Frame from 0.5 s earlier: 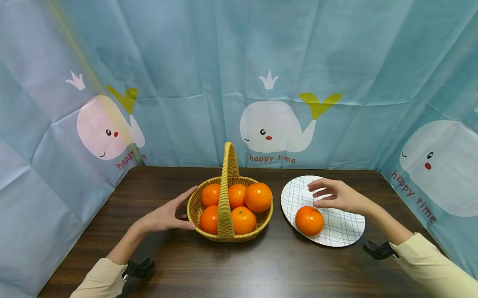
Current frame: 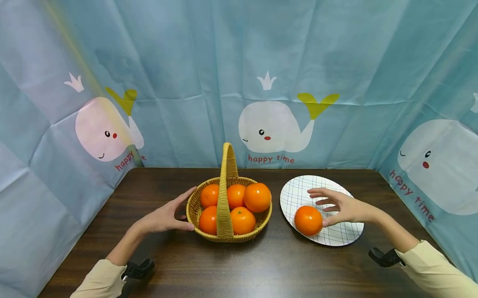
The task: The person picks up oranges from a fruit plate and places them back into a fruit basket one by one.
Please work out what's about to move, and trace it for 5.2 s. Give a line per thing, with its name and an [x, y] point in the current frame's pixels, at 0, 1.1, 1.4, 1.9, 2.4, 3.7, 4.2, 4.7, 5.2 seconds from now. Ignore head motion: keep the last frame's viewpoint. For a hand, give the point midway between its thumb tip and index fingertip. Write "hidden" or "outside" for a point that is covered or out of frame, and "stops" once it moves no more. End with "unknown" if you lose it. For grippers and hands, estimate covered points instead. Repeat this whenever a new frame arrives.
orange: [308, 220] [306, 211] [302, 199] [288, 180] [276, 173] [245, 175] [239, 179] [199, 198] [199, 198]
right hand: [313, 208] [306, 210] [302, 198] [290, 179] [277, 171] [246, 173] [239, 178] [263, 177] [300, 183]

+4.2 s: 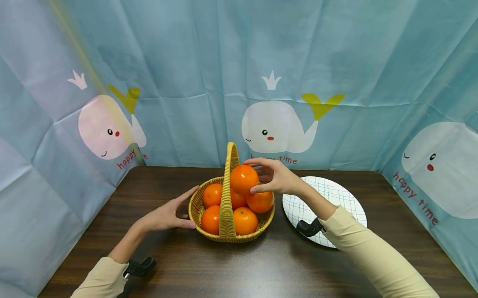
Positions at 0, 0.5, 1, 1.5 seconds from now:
orange: [243, 180] [204, 198] stops
right hand: [242, 178] [266, 178] [303, 184] [325, 194]

